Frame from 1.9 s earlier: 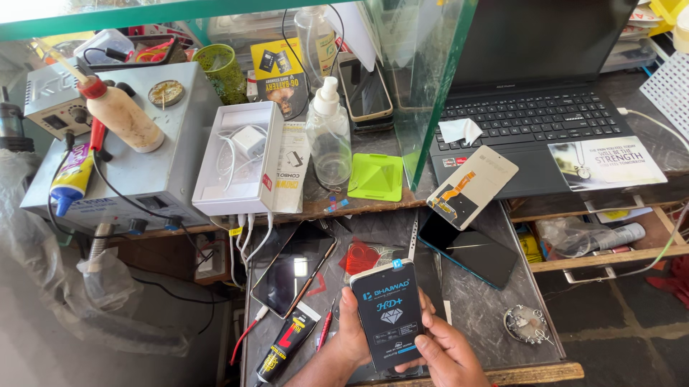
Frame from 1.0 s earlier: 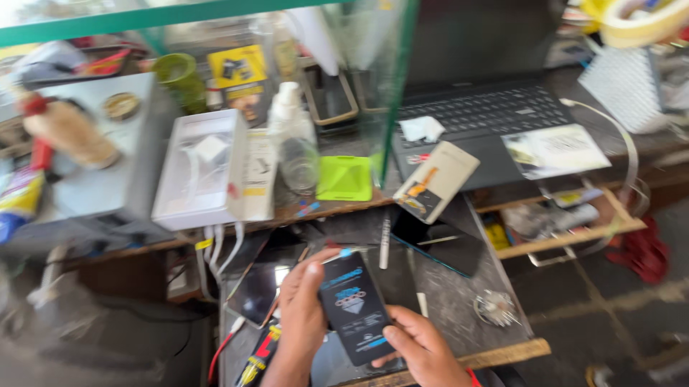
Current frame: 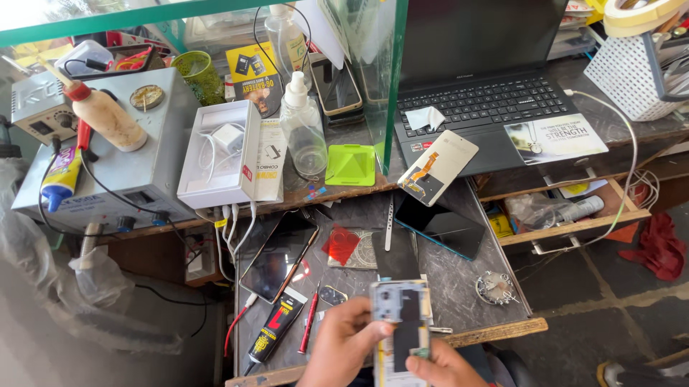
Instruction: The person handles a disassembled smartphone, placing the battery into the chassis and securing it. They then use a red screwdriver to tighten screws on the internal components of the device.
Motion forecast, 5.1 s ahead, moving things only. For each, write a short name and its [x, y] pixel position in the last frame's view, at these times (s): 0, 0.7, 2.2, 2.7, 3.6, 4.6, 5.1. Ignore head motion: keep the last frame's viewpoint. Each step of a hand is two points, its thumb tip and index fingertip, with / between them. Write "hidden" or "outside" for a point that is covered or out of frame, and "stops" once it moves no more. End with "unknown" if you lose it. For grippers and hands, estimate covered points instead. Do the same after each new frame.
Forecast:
disassembled smartphone: [402, 333] [495, 324] [483, 312] [507, 316] [430, 266] [416, 272] [412, 270]
flat white screen box: [270, 160] [270, 160] [284, 158] [262, 166] [421, 286] [416, 276] [410, 268]
black rectangular sheet: [396, 260] [381, 271] hidden hidden hidden hidden hidden
clear phone case: [366, 249] [376, 251] [372, 226] stops
left hand: [389, 325]/[389, 311] [376, 271]/[359, 227] [283, 197]/[279, 192] [233, 216]/[227, 211] [401, 316]/[380, 264] [383, 297]/[377, 242] [377, 290]/[373, 244]
right hand: [416, 359]/[392, 348] [501, 342]/[483, 327] [485, 331]/[473, 316] [515, 334]/[497, 320] [443, 277]/[422, 260] [424, 282]/[411, 247] [438, 291]/[426, 253]

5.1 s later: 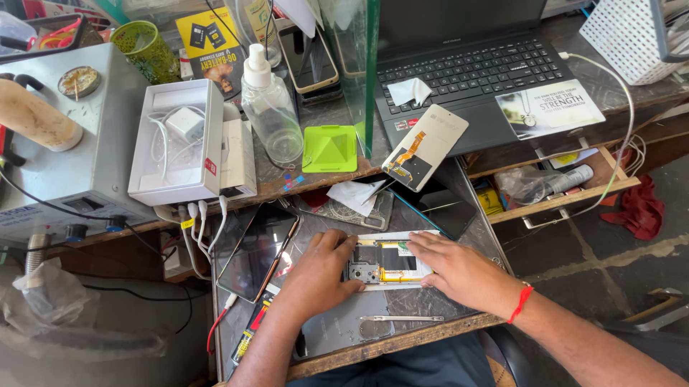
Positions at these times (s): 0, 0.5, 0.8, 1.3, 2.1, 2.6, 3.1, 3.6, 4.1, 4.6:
red screwdriver: [290, 328] [290, 328] [290, 328] [290, 328] [290, 328] [290, 328] [291, 319] [257, 313] [254, 319] [334, 306]
metal pry tool: [402, 318] [402, 318] [402, 318] [407, 320] [316, 263] [314, 248] stops
left hand: [359, 288]/[353, 238] [358, 288]/[352, 239] [359, 290]/[352, 238] [380, 326]/[375, 324] [296, 276]/[294, 274] [294, 304]/[273, 296] [290, 349]/[297, 326] [265, 310]/[255, 309] [261, 316]/[244, 314] [329, 304]/[315, 297]
right hand: [424, 283]/[411, 243] [403, 291]/[390, 244] [380, 301]/[369, 243] [381, 301]/[367, 243] [378, 300]/[365, 242] [376, 302]/[363, 243] [377, 303]/[364, 245] [376, 304]/[364, 245] [375, 304]/[363, 244] [382, 307]/[376, 293]

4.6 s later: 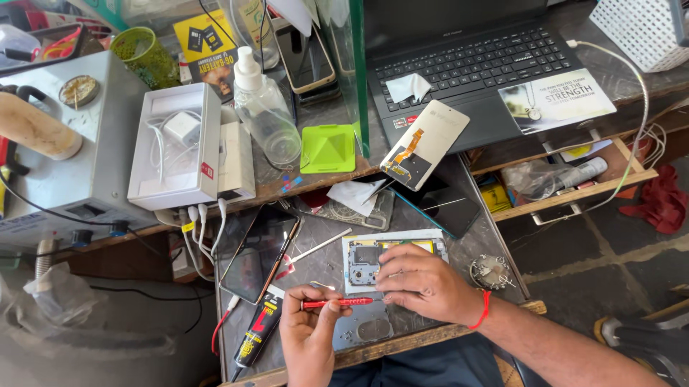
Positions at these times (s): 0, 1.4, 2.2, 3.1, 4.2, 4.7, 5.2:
red screwdriver: [339, 303] [348, 306] [358, 292] hidden hidden hidden hidden
left hand: [334, 301]/[320, 294] [351, 310]/[329, 312] [369, 294]/[350, 293] [382, 292]/[383, 264] [378, 290]/[384, 261] [388, 289]/[387, 264] [382, 293]/[393, 266]
right hand: [387, 305]/[380, 291] [392, 294]/[389, 286] [391, 284]/[374, 266] [395, 284]/[381, 271] stops

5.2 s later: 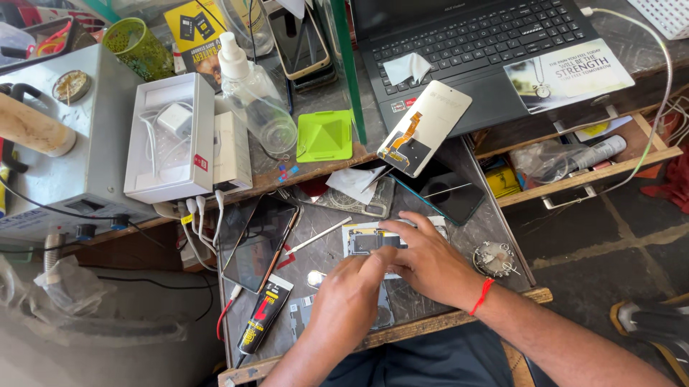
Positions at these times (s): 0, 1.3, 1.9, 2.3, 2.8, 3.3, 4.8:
red screwdriver: hidden [335, 298] [352, 312] [352, 309] [353, 303] [360, 257] [366, 255]
left hand: [378, 281]/[387, 254] [352, 302]/[330, 269] [368, 308]/[344, 306] [368, 304]/[343, 303] [371, 297]/[343, 294] [376, 256]/[357, 250] [378, 254]/[371, 238]
right hand: [393, 271]/[381, 257] [388, 317]/[379, 301] [389, 302]/[387, 293] [388, 296]/[384, 284] [386, 296]/[383, 279] [389, 282]/[383, 247] [391, 279]/[385, 247]

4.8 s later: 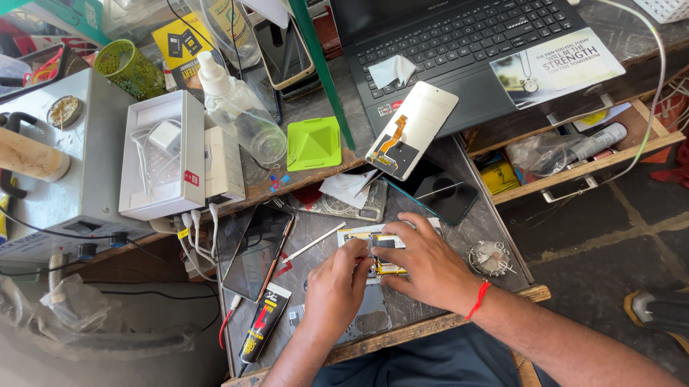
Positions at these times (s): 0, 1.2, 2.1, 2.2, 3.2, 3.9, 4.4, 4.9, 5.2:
red screwdriver: [357, 261] hidden hidden hidden hidden [335, 285] [321, 312] [331, 303] [336, 305]
left hand: [370, 260]/[361, 244] [370, 257]/[373, 227] [371, 258]/[385, 227] [371, 259]/[384, 228] [369, 279]/[366, 250] [354, 285]/[344, 249] [335, 316]/[320, 278] [344, 306]/[314, 276] [350, 308]/[319, 280]
right hand: [385, 284]/[378, 252] [385, 283]/[378, 253] [385, 283]/[379, 255] [383, 283]/[381, 254] [384, 284]/[378, 253] [386, 287]/[377, 254] [385, 285]/[379, 252] [379, 323]/[370, 299] [382, 309]/[378, 299]

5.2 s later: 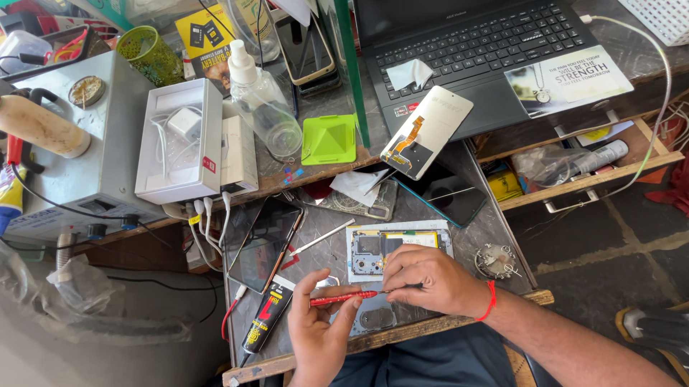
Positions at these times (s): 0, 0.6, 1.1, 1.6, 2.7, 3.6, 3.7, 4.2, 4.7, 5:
red screwdriver: [344, 298] [364, 306] [359, 293] [330, 276] [332, 269] hidden hidden hidden hidden hidden
left hand: [357, 301]/[328, 272] [376, 303]/[355, 291] [375, 291]/[349, 269] [344, 272]/[318, 254] [350, 265]/[328, 246] [366, 263]/[367, 233] [366, 263]/[367, 233] [364, 261]/[369, 230] stops
right hand: [391, 303]/[387, 292] [389, 291]/[388, 281] [391, 288]/[388, 277] [389, 282]/[391, 275] [389, 280]/[394, 275] [392, 279]/[395, 272] [394, 276]/[394, 269] stops

